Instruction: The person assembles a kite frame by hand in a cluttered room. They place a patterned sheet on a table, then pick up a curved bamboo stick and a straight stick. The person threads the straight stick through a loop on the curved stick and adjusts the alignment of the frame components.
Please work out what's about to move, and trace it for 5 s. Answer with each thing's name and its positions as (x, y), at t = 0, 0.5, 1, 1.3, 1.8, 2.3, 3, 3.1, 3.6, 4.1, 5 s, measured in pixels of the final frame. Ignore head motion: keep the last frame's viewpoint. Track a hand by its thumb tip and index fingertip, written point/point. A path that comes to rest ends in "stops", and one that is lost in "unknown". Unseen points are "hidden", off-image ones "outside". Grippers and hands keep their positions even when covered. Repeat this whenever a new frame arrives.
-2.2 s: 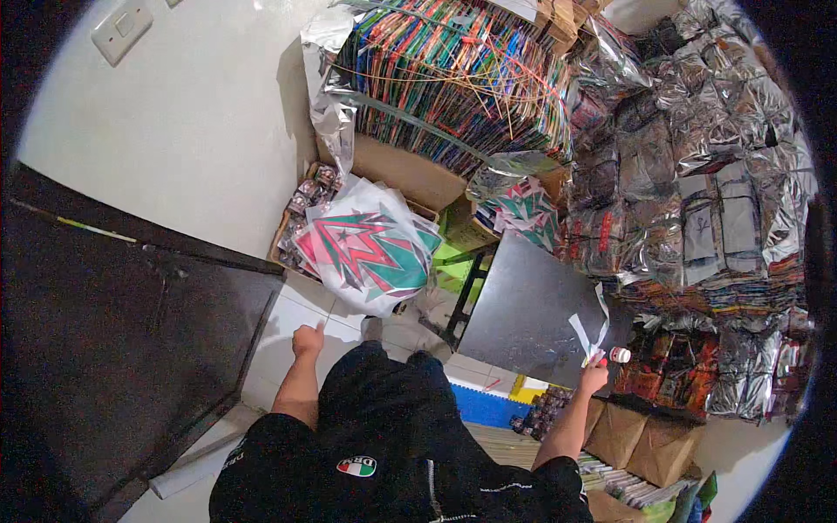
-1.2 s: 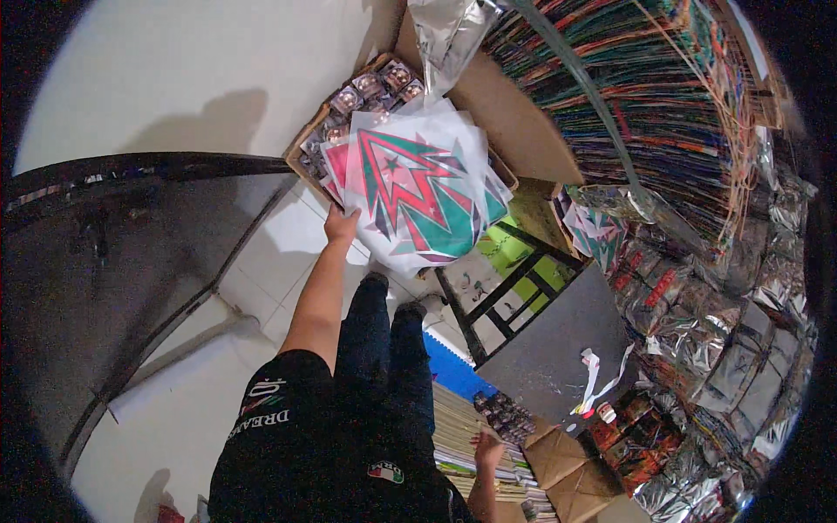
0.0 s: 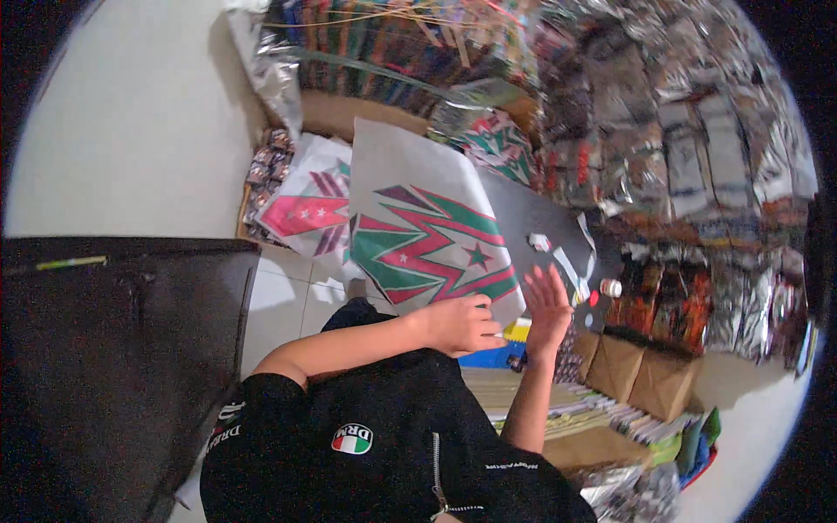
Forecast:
patterned kite sheet with dark star: (429, 235) (506, 245) (545, 248) (532, 245) (539, 253) (553, 243) (550, 236) (547, 236) (558, 239) (570, 237) (574, 246)
crumpled paper wad: (539, 242) (539, 242) (514, 251) (498, 257) (492, 278) (518, 266) (487, 279) (480, 293) (487, 289) (510, 284) (565, 303)
left hand: (475, 346)/(503, 340) (499, 355)/(533, 353) (491, 301)/(510, 278) (456, 277)/(459, 246) (477, 255)/(482, 223) (489, 248)/(494, 215) (481, 246)/(484, 213) (480, 243)/(481, 210) (492, 246)/(495, 212) (506, 238)/(509, 204) (574, 251)/(575, 231)
right hand: (553, 298)/(553, 269) (542, 286)/(532, 270) (539, 234)/(547, 227) (472, 277)/(483, 253) (472, 318)/(481, 281) (491, 297)/(504, 264) (473, 309)/(478, 278) (475, 314)/(470, 294) (491, 294)/(491, 289) (510, 288)/(510, 284) (565, 305)/(568, 305)

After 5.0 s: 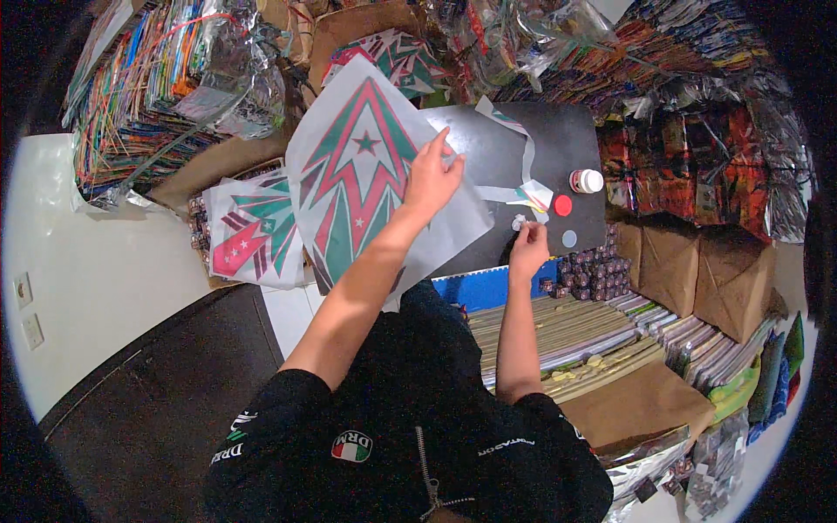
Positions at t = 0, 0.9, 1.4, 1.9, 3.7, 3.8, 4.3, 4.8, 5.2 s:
patterned kite sheet with dark star: (370, 183) (393, 198) (394, 200) (393, 205) (385, 210) stops
bamboo kite frame: hidden hidden hidden hidden (115, 147) (112, 147) (103, 137) (123, 135) (171, 166)
left hand: (459, 159)/(449, 130) (413, 261)/(406, 229) (403, 282)/(396, 251) (394, 293)/(392, 261) (260, 328)/(266, 330) (261, 330)/(266, 331) (275, 326)/(278, 330) (271, 327)/(274, 328) (195, 270)/(201, 263)
right hand: (524, 224)/(531, 221) (419, 216)/(423, 184) (421, 215)/(421, 182) (419, 217)/(420, 185) (124, 138)/(140, 138) (122, 136)/(133, 135) (114, 115)/(122, 111) (149, 128)/(153, 124) (227, 183)/(229, 179)

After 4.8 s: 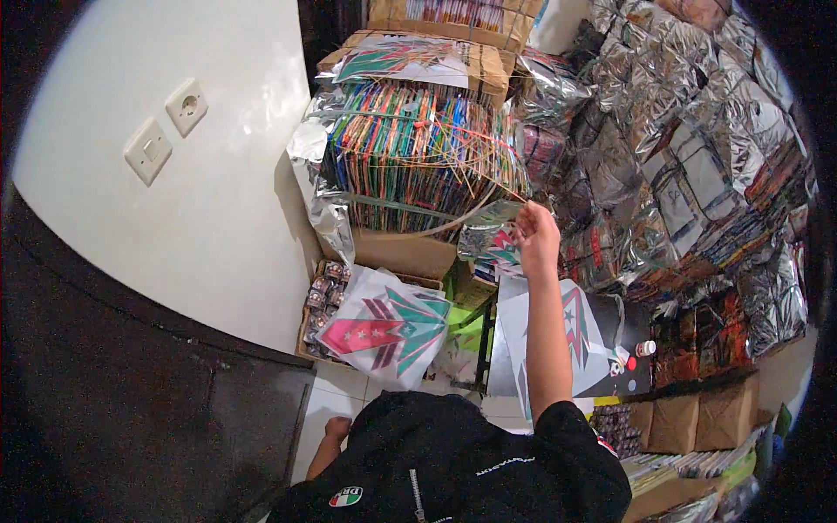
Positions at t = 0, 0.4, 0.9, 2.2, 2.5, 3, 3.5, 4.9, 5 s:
bamboo kite frame: (481, 180) (532, 241) (578, 294) (527, 264) (498, 253) (520, 242) (551, 232) (564, 322) (563, 325)
small white glue jar: (645, 348) (645, 348) (645, 348) (637, 348) (636, 347) (637, 348) hidden (698, 365) (698, 365)
left hand: (350, 420)/(347, 423) (345, 325)/(346, 323) (411, 256)/(431, 254) (493, 384)/(483, 369) (510, 380)/(494, 364) (526, 372)/(508, 357) (526, 382)/(511, 362) (552, 389)/(554, 380) (556, 391)/(557, 382)
right hand: (533, 206)/(528, 205) (597, 276)/(593, 275) (637, 312)/(633, 312) (631, 344)/(638, 347) (629, 344)/(636, 346) (644, 341)/(648, 341) (684, 289)/(701, 264) (638, 336)/(670, 304) (636, 340)/(666, 308)

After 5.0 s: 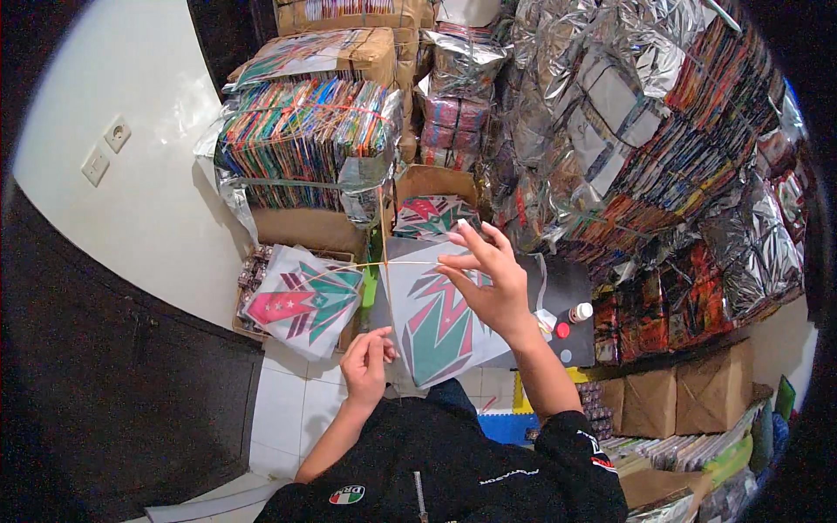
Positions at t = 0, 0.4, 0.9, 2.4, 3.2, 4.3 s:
right hand: (444, 271)/(461, 219) (435, 279)/(450, 234) (423, 246)/(412, 192) (422, 279)/(410, 234) (416, 294)/(402, 256) (401, 268)/(393, 226)

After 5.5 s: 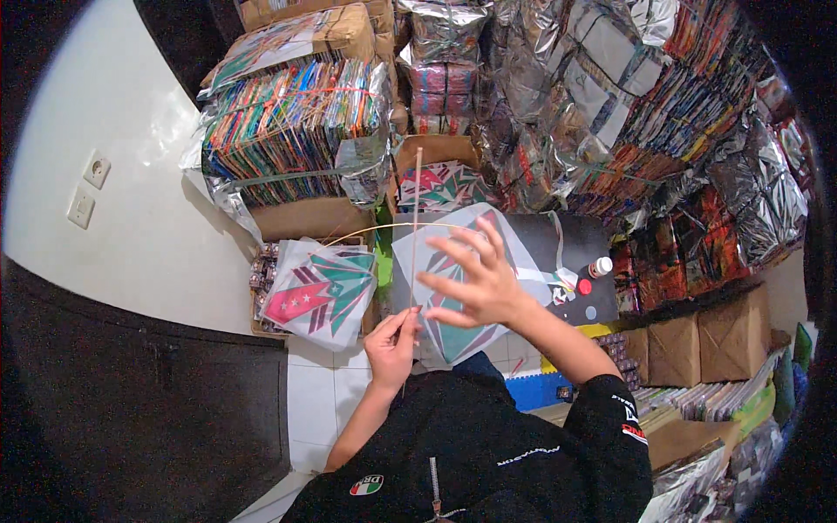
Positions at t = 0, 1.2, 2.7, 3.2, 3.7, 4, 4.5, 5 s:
bamboo kite frame: (415, 233) (336, 252) (537, 177) (536, 179) (541, 178) (544, 179) (535, 176) (528, 170)
small white glue jar: (599, 267) (595, 269) hidden hidden hidden hidden (639, 246) (639, 246)
left hand: (412, 317)/(416, 308) (363, 289)/(356, 277) (532, 257)/(531, 250) (527, 258)/(527, 251) (532, 255)/(532, 249) (534, 252)/(534, 247) (530, 250)/(531, 245) (522, 246)/(522, 239)
right hand: (433, 309)/(429, 276) (586, 273)/(593, 271) (571, 203)/(565, 177) (560, 204)/(554, 180) (569, 203)/(569, 176) (571, 203)/(569, 177) (561, 217)/(559, 190) (551, 213)/(552, 182)

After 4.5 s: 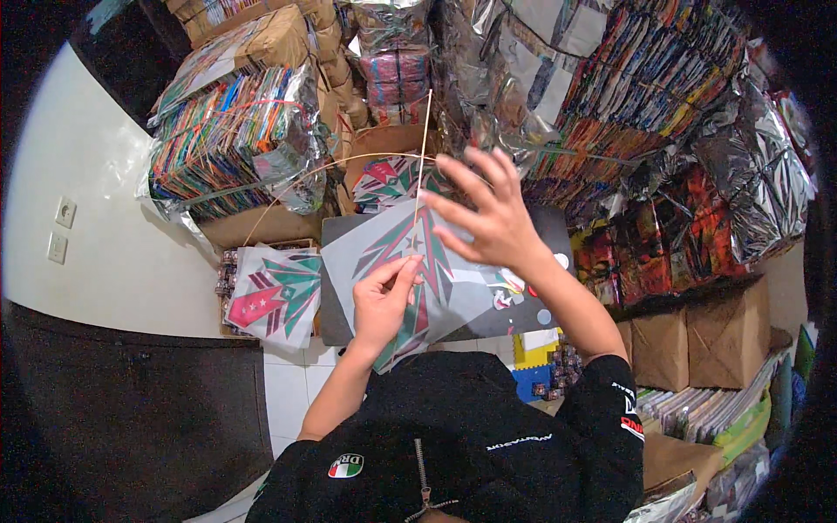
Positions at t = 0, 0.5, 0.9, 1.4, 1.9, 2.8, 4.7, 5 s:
bamboo kite frame: (420, 175) (410, 170) (416, 170) (404, 174) (377, 187) (413, 211) (490, 202) (489, 196)
left hand: (413, 266)/(419, 258) (402, 261)/(407, 252) (406, 258)/(411, 250) (398, 260)/(404, 252) (379, 265)/(384, 257) (407, 283)/(410, 271) (481, 270)/(480, 259) (480, 269)/(477, 258)
right hand: (443, 226)/(430, 195) (428, 222)/(419, 185) (425, 207)/(419, 166) (423, 217)/(415, 177) (530, 223)/(542, 206) (547, 272)/(555, 269) (515, 242)/(500, 224) (518, 219)/(500, 199)

